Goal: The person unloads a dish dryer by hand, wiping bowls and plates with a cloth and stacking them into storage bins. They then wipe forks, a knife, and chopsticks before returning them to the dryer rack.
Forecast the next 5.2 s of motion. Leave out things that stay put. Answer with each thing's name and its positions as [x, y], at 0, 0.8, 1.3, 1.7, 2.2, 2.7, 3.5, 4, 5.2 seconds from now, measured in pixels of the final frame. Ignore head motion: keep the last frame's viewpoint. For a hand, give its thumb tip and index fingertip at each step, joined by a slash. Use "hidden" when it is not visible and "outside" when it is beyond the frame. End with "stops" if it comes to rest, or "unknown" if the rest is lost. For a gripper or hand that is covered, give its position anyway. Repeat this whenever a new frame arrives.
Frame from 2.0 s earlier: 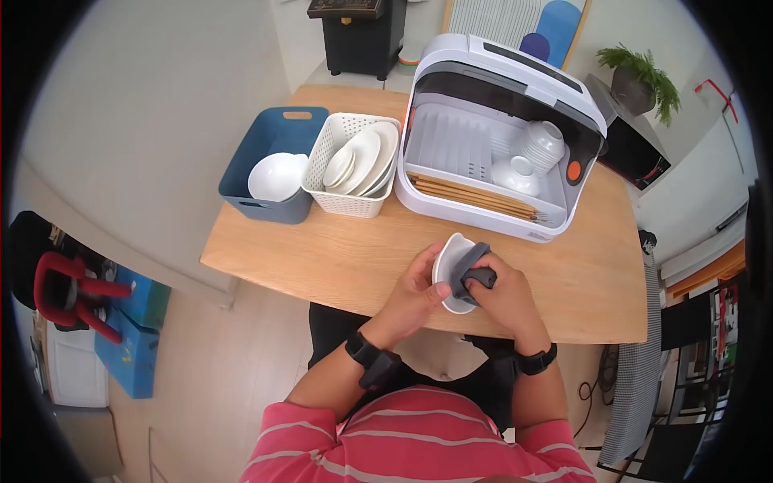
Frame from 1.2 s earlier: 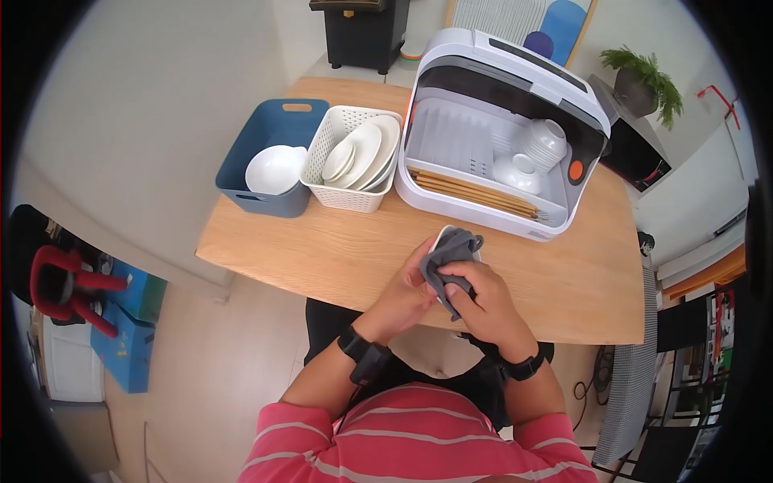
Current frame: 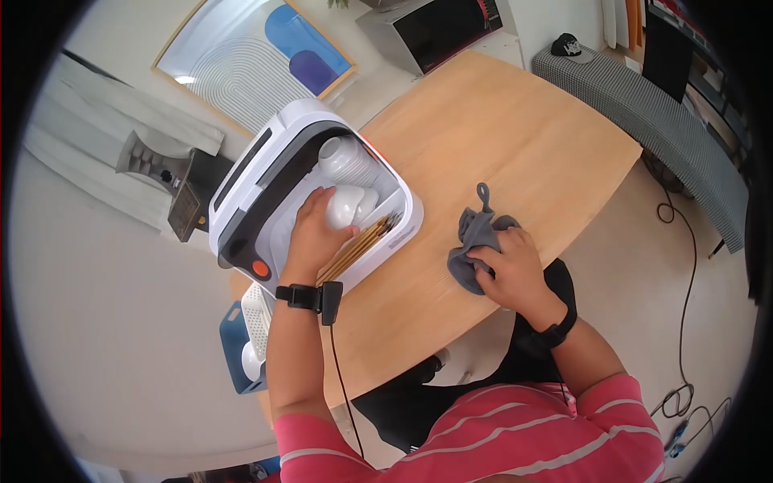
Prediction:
gray cloth: [478, 245] [478, 246] [472, 247] [473, 247] [469, 249] [468, 250] [376, 328] [370, 331] [465, 254]
white bowl with a lip: [251, 360] [251, 360] [251, 360] [251, 360] [251, 358] [213, 358] [365, 341] [343, 345] [353, 342]
left hand: [352, 231]/[328, 190] [359, 219]/[329, 193] [322, 259]/[310, 242] [239, 349]/[229, 345] [238, 363]/[235, 364] [220, 372]/[222, 361] [331, 341]/[359, 320] [321, 366]/[338, 323] [328, 370]/[341, 323]
right hand: [482, 267]/[475, 254] [482, 267]/[475, 254] [480, 269]/[471, 255] [481, 263]/[472, 252] [478, 264]/[469, 252] [477, 264]/[467, 253] [368, 337]/[358, 298] [355, 329]/[357, 301] [465, 272]/[451, 256]

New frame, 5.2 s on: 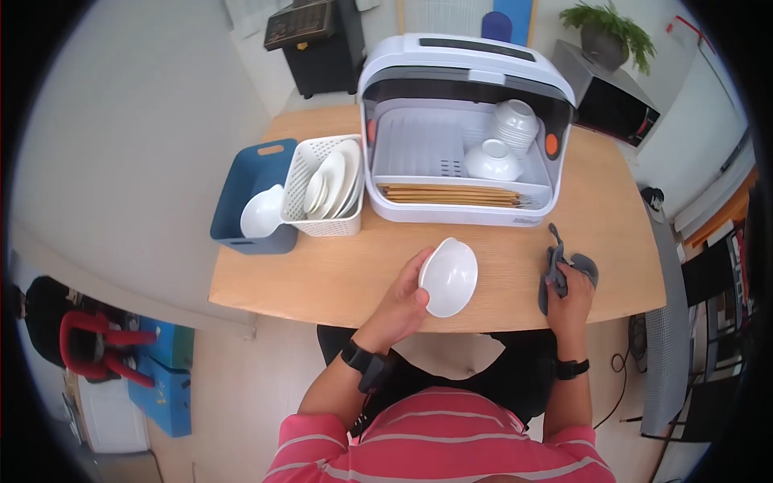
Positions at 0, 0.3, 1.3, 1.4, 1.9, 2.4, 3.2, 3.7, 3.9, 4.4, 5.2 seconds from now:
gray cloth: [564, 273] [571, 277] [579, 275] [580, 275] [578, 277] [573, 278] [567, 276] [566, 277] [565, 281] [460, 272] [473, 285]
white bowl with a lip: [448, 278] [485, 198] [505, 159] [502, 161] [500, 159] stops
white bowl with a lip: [262, 213] [262, 213] [262, 213] [262, 213] [262, 213] [262, 213] [263, 212] [233, 179] [269, 204] [447, 279] [437, 267]
left hand: [421, 290]/[435, 249] [489, 241]/[475, 174] [505, 169]/[499, 126] [505, 173]/[491, 129] [513, 175]/[491, 132] [483, 171]/[473, 154] [253, 216]/[244, 207] [214, 187]/[209, 187] [254, 219]/[260, 197] [429, 271]/[454, 257] [427, 290]/[423, 241]

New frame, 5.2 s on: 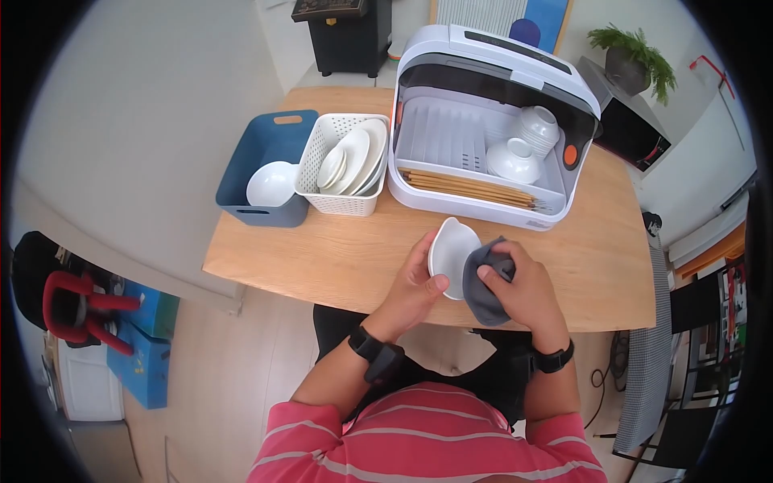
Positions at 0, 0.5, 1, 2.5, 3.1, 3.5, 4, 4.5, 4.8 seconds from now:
gray cloth: [487, 280] [483, 288] [470, 254] [583, 280] [575, 280] [566, 278] [566, 278] [548, 272] [496, 257]
white bowl with a lip: [454, 257] [460, 264] [469, 301] [523, 168] [516, 159] stops
white bowl with a lip: [273, 185] [273, 185] [273, 185] [273, 185] [273, 185] [273, 185] [274, 177] [335, 192] [466, 273]
left hand: [446, 279]/[441, 230] [455, 290]/[448, 235] [464, 306]/[475, 269] [520, 188]/[543, 152] [493, 174]/[498, 163] [273, 153]/[263, 140] [252, 172]/[248, 168] [314, 204]/[324, 183] [443, 274]/[454, 251]
right hand: [477, 274]/[490, 258] [480, 282]/[482, 268] [462, 256]/[473, 237] [578, 293]/[592, 284] [576, 291]/[590, 282] [574, 288]/[586, 279] [575, 287]/[587, 278] [571, 276]/[589, 265] [514, 262]/[519, 240]

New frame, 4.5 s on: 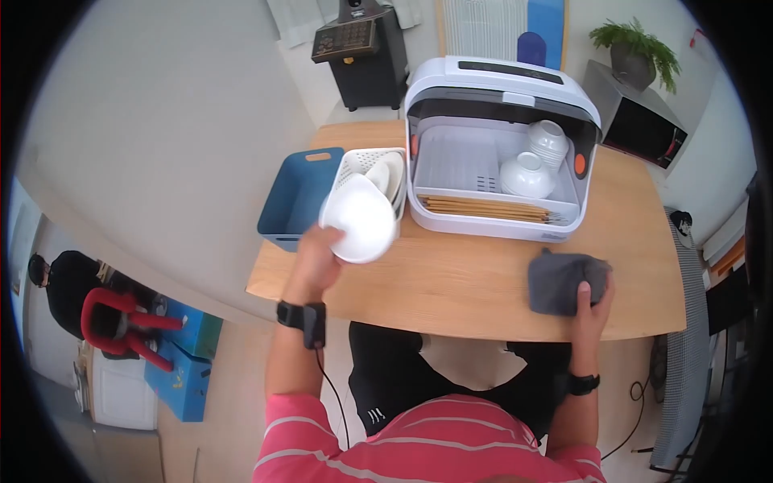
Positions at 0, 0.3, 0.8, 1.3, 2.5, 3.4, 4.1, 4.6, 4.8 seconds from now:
gray cloth: [565, 281] [508, 269] [484, 255] [490, 277] [466, 272] [597, 292] [599, 294] [595, 292] [591, 292]
white bowl with a lip: [358, 220] [480, 286] [477, 292] [461, 277] [481, 318] [518, 255] [535, 181] [527, 173] [527, 173]
left hand: [342, 231]/[351, 212] [459, 288]/[471, 267] [449, 274]/[478, 267] [446, 291]/[449, 253] [470, 323]/[485, 290] [522, 268]/[510, 220] [534, 200]/[549, 160] [495, 273]/[499, 264] [435, 292]/[438, 287]
right hand: [587, 284]/[606, 271] [523, 272]/[531, 252] [484, 271]/[494, 241] [491, 287]/[506, 269] [458, 287]/[470, 270] [581, 302]/[598, 291] [584, 307]/[600, 295] [580, 306]/[595, 294] [573, 300]/[589, 290]

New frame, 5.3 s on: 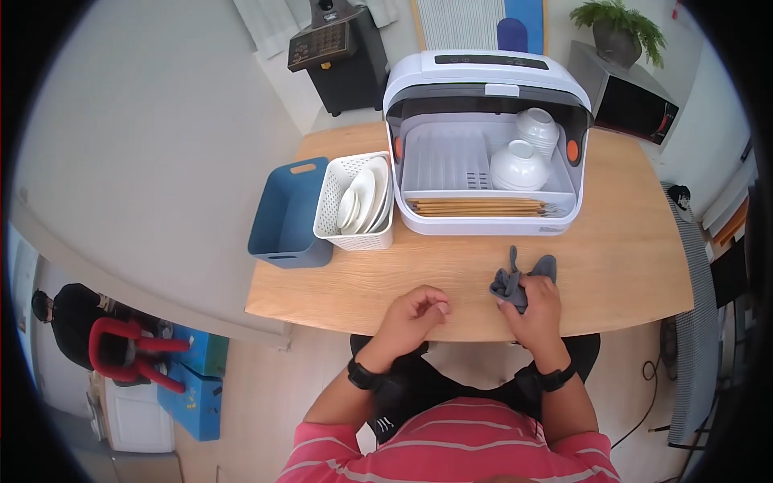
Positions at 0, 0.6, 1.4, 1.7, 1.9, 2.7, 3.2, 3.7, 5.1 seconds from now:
gray cloth: [519, 283] [520, 283] [519, 283] [522, 285] [524, 279] [480, 272] [487, 275] [580, 277] [588, 276]
small white sauce dish: [347, 209] [347, 209] [342, 203] [362, 211] [483, 293] [470, 295] [465, 280] [477, 285] [523, 153]
left hand: [441, 303]/[446, 298] [359, 209]/[347, 203] [341, 197]/[329, 201] [365, 228]/[360, 225] [469, 313]/[468, 300] [443, 271]/[480, 273] [435, 274]/[463, 259] [465, 286]/[478, 261] [521, 176]/[515, 139]
right hand: [504, 303]/[518, 284] [506, 305]/[517, 284] [504, 306]/[517, 285] [511, 297]/[520, 284] [532, 270]/[519, 261] [486, 282]/[485, 256] [500, 299]/[487, 286] [577, 298]/[579, 278] [580, 299]/[588, 280]

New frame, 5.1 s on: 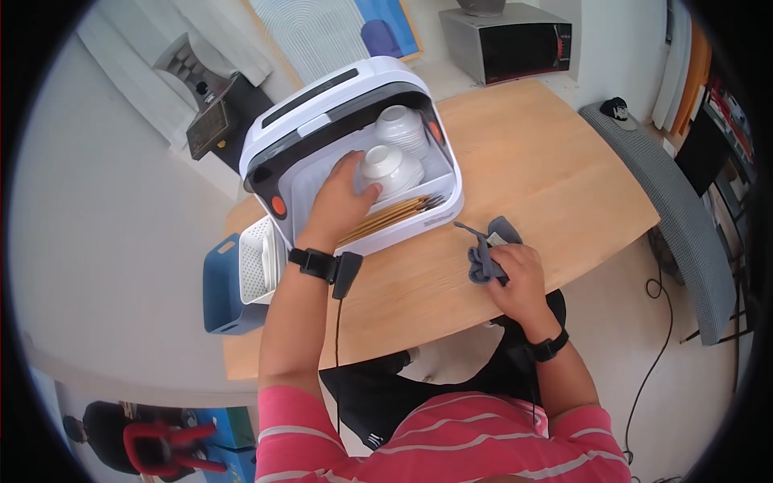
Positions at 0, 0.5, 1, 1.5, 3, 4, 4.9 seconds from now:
gray cloth: [489, 251] [485, 253] [485, 255] [432, 281] [379, 292] [475, 256] [473, 255]
small white sauce dish: [267, 268] [267, 268] [253, 259] [363, 286] [361, 300] [369, 157] [378, 157]
left hand: [376, 188]/[360, 155] [257, 258]/[251, 257] [249, 267]/[247, 268] [337, 306]/[340, 297] [332, 294]/[357, 277] [381, 173]/[359, 136] [383, 200]/[364, 171]
right hand: [491, 277]/[490, 255] [490, 274]/[488, 254] [487, 273]/[487, 256] [446, 256]/[436, 249] [397, 313]/[387, 302] [481, 276]/[480, 259] [479, 278]/[477, 260]

